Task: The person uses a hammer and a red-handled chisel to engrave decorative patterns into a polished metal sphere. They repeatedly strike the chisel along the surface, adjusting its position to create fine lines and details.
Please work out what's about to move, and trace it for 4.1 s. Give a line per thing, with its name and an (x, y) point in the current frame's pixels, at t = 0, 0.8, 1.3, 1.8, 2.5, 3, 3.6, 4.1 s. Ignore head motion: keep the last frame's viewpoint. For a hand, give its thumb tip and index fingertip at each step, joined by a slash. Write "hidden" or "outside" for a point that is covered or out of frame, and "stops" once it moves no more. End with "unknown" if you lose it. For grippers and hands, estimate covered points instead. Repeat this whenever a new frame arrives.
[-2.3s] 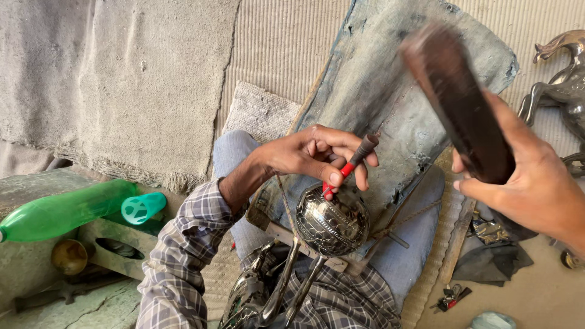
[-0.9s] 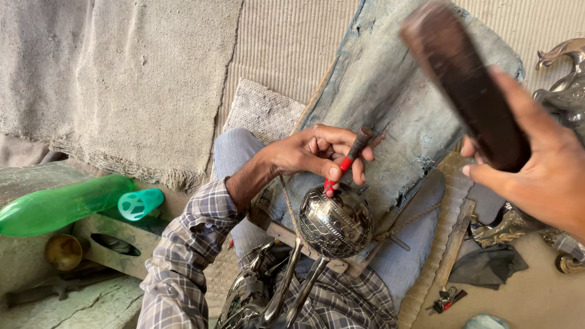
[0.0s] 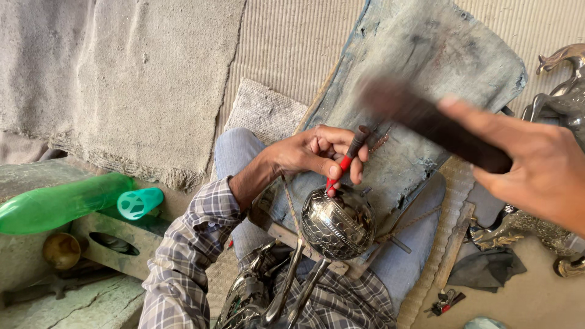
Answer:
dark wooden mallet: (437, 125) (509, 223) (365, 279) (439, 285) (466, 313) (448, 305) (469, 294) (445, 307)
red-handled chisel: (346, 161) (244, 169) (218, 294) (226, 310) outside stops
red-handled chisel: (229, 243) hidden hidden hidden (199, 217) (306, 218) (351, 238) (357, 250)
left hand: (348, 175)/(379, 158) (239, 138)/(234, 114) (211, 248)/(217, 235) (247, 244)/(236, 239) (212, 216)/(204, 213) (320, 257)/(321, 243) (351, 265)/(368, 257) (356, 267)/(378, 269)
right hand: (467, 168)/(453, 102) (436, 242)/(470, 213) (344, 317)/(350, 296) (386, 304)/(416, 273) (407, 306)/(432, 296) (393, 286)/(408, 286) (404, 309)/(437, 309) outside

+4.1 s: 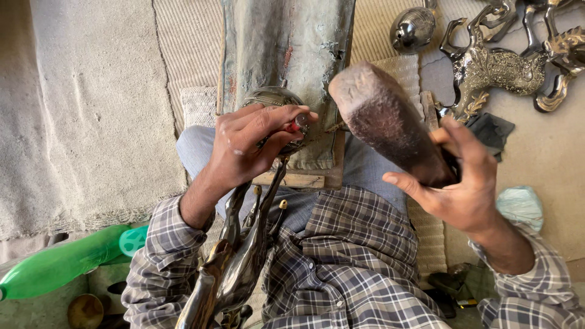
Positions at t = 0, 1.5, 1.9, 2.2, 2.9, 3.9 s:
dark wooden mallet: (391, 126) (362, 94) (371, 119) (365, 90) (302, 46) (289, 66)
red-handled chisel: (296, 125) (303, 126) (286, 121) (273, 117) (270, 122) (281, 123)
left hand: (295, 132)/(301, 110) (295, 135)/(301, 116) (294, 137)/(300, 117) (280, 125)/(279, 104) (282, 127)/(276, 109) (281, 137)/(282, 124)
right hand: (392, 178)/(445, 124) (403, 125)/(415, 79) (423, 120)/(383, 98) (419, 122)/(407, 70) (369, 100)/(346, 16) (357, 92)/(325, 24)

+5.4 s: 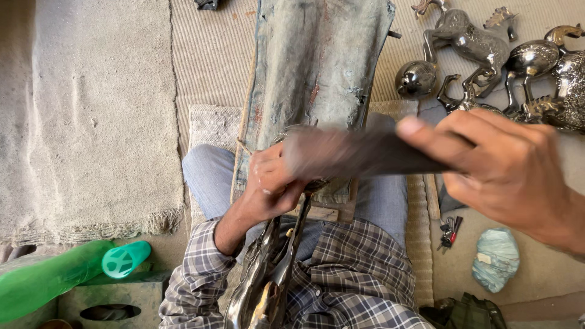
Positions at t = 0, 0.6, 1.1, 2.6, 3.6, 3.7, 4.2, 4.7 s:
dark wooden mallet: (370, 152) (374, 138) (325, 112) (340, 126) (451, 134) (454, 157) (460, 137) (384, 87)
red-handled chisel: hidden (302, 160) (298, 161) (312, 169) hidden hidden (271, 136) (292, 148)
left hand: (313, 174)/(319, 164) (309, 164)/(301, 143) (305, 169)/(300, 155) (306, 177)/(306, 170) (231, 319)/(239, 316) (230, 323)/(237, 320) (292, 156)/(279, 123) (302, 158)/(297, 124)
right hand: (442, 153)/(406, 126) (444, 148)/(417, 113) (385, 143)/(368, 85) (411, 148)/(368, 88) (402, 166)/(413, 153) (394, 173)/(410, 165) (403, 182)/(422, 152) (396, 159)/(416, 77)

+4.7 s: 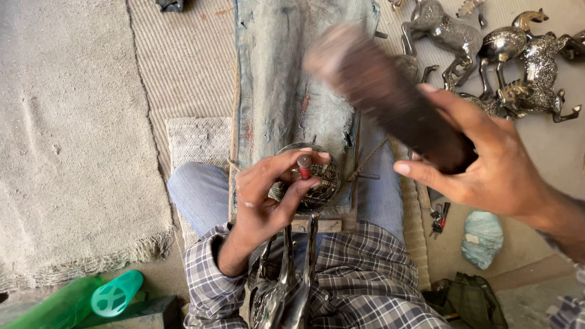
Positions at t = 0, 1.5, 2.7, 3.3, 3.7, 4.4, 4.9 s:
dark wooden mallet: (391, 99) (357, 97) (358, 111) (348, 125) (327, 142) (312, 154) (317, 138)
red-handled chisel: (304, 170) (310, 170) (312, 173) (298, 170) (288, 179) (297, 187) (298, 180)
left hand: (314, 178)/(310, 147) (316, 184)/(311, 152) (318, 185)/(317, 165) (309, 182)/(305, 165) (300, 186)/(285, 162) (307, 195)/(301, 180) (306, 191)/(299, 169)
right hand: (407, 168)/(428, 90) (412, 147)/(376, 100) (417, 150)/(383, 97) (419, 143)/(371, 103) (411, 144)/(357, 119) (398, 148)/(352, 129) (392, 145)/(351, 107)

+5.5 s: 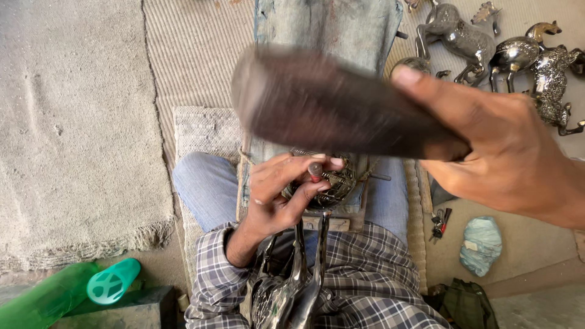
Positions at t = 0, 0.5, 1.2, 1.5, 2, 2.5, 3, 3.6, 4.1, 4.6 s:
dark wooden mallet: (347, 108) (336, 150) (342, 114) (344, 158) (351, 128) (361, 104) (350, 150) (364, 140) (385, 105) (372, 137)
left hand: (319, 189)/(319, 178) (322, 188)/(320, 175) (321, 193)/(321, 178) (323, 190)/(322, 170) (324, 190)/(322, 174) (325, 189)/(324, 170) (321, 190)/(323, 166) (322, 186)/(327, 166) (320, 186)/(328, 176) (320, 184)/(325, 168)
right hand: (416, 142)/(376, 111) (430, 139)/(359, 120) (422, 143)/(366, 108) (431, 144)/(367, 121) (434, 145)/(374, 110) (423, 150)/(389, 88) (419, 148)/(362, 110) (430, 145)/(381, 106) (429, 157)/(391, 95) (428, 150)/(385, 112)

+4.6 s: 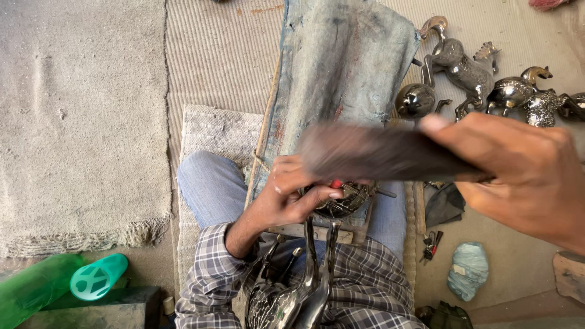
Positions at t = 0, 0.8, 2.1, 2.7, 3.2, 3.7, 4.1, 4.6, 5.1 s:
dark wooden mallet: (393, 154) (350, 119) (354, 137) (349, 114) (342, 148) (373, 124) (436, 152) (443, 212) (425, 208)
red-handled chisel: (336, 185) (314, 173) (309, 177) (311, 175) (310, 180) (359, 230) (421, 294) (455, 252) (392, 167)
left hand: (335, 195)/(343, 179) (325, 184)/(325, 159) (315, 188)/(319, 166) (319, 186)/(326, 161) (313, 185)/(321, 162) (346, 276)/(360, 264) (398, 321)/(443, 300) (428, 257)/(463, 236) (383, 183)/(400, 155)
right hand: (444, 171)/(414, 131) (419, 157)/(390, 93) (438, 131)/(380, 97) (424, 145)/(366, 112) (439, 137)/(367, 116) (428, 148)/(419, 91) (409, 191)/(431, 161) (400, 218)/(411, 218) (389, 222)/(399, 221)

